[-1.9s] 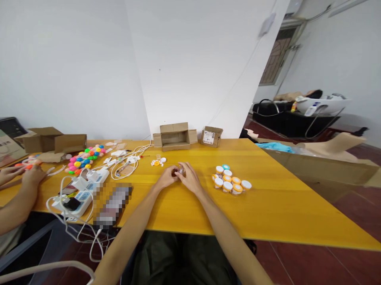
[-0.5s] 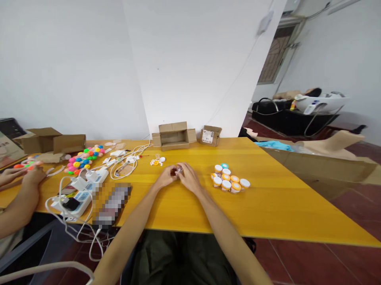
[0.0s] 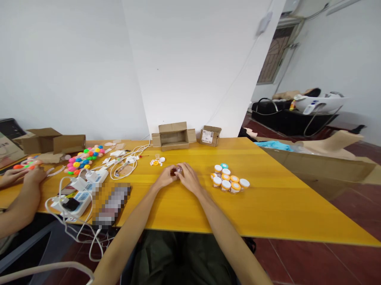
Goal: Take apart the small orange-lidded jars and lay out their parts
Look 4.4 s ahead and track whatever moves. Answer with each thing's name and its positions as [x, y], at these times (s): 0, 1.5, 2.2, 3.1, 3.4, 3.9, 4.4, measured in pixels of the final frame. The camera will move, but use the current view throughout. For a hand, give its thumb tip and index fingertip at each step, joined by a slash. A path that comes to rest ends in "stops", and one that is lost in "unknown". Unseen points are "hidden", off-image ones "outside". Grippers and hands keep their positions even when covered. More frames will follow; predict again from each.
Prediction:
right hand: [177, 173]/[174, 167] [185, 171]/[182, 163] [176, 170]/[176, 167] [174, 172]/[174, 171] stops

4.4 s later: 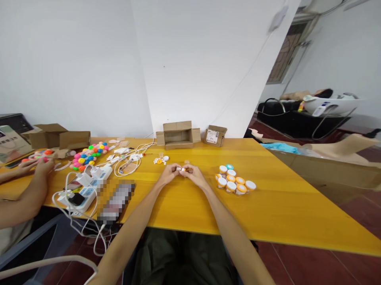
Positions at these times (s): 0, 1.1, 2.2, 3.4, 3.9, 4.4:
right hand: [178, 172]/[180, 172] [176, 173]/[179, 170] [189, 167]/[188, 164] [178, 174]/[176, 169] stops

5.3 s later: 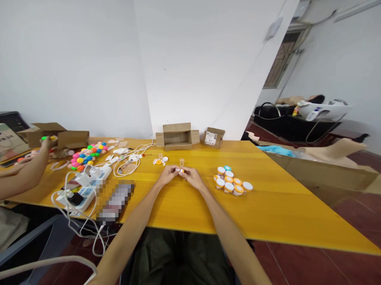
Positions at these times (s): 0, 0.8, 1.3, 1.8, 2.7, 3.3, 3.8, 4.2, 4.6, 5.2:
left hand: [181, 172]/[182, 172] [179, 169]/[180, 168] stops
right hand: [177, 173]/[175, 173] [179, 175]/[179, 171] [175, 181]/[177, 176] [179, 169]/[179, 171] [180, 166]/[179, 171] [182, 166]/[182, 174] [182, 166]/[182, 174] [182, 166]/[182, 175] [183, 165]/[183, 174] [186, 162]/[183, 172]

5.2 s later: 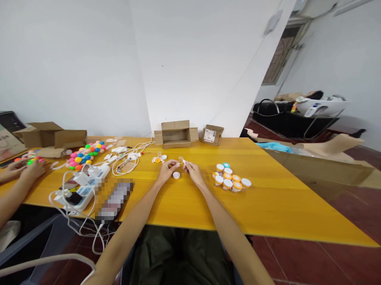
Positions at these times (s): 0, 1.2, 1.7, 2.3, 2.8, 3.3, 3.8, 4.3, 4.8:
right hand: [185, 160]/[182, 170] [180, 164]/[180, 166] [181, 164]/[179, 168] [181, 163]/[182, 172] [181, 163]/[181, 172] [183, 161]/[182, 172] [184, 161]/[183, 165] [180, 168]/[179, 170] [180, 172]/[178, 171]

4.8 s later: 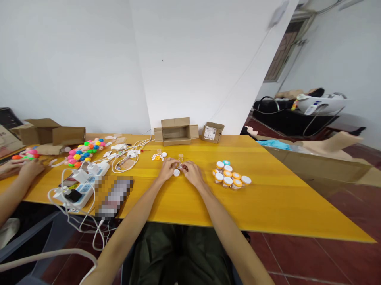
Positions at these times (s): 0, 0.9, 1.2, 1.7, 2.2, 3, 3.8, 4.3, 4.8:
round white jar lid: [177, 173] [177, 173] [177, 173] [177, 173] [177, 173] [175, 171] [172, 168] [177, 164] [178, 165]
left hand: [176, 165]/[181, 164] [177, 165]/[178, 165] [178, 166]/[179, 164] [178, 167]/[177, 166] [175, 162]/[176, 162] [178, 174]/[177, 172] [172, 171]/[176, 169] [179, 164]/[180, 163] [181, 166]/[181, 162]

